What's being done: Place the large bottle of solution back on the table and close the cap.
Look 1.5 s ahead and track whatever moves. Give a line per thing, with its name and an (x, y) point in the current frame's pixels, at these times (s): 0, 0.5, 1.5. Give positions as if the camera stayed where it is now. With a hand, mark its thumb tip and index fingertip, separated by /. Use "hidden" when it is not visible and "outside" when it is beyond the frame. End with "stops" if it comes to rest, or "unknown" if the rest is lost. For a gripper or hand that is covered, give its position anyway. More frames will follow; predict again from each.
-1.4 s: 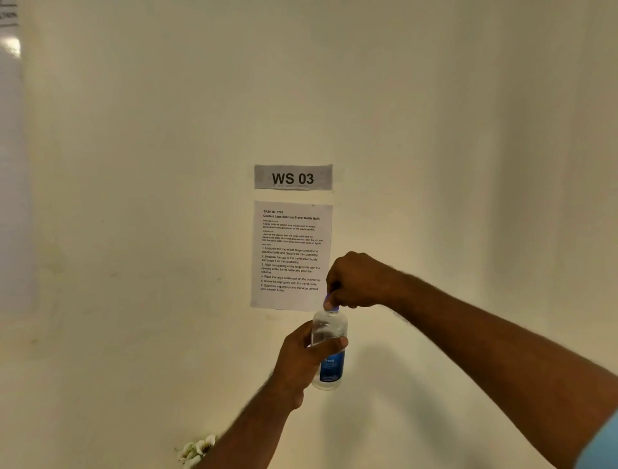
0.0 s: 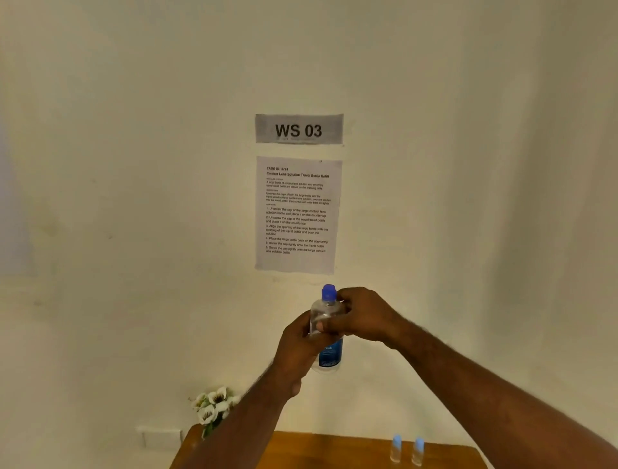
large clear solution bottle with blue cap and label: (328, 329) (282, 394) (257, 433)
left hand: (339, 333)/(333, 311) (255, 422)/(227, 376) (219, 456)/(199, 409)
right hand: (317, 327)/(329, 309) (273, 394)/(286, 370) (248, 446)/(262, 419)

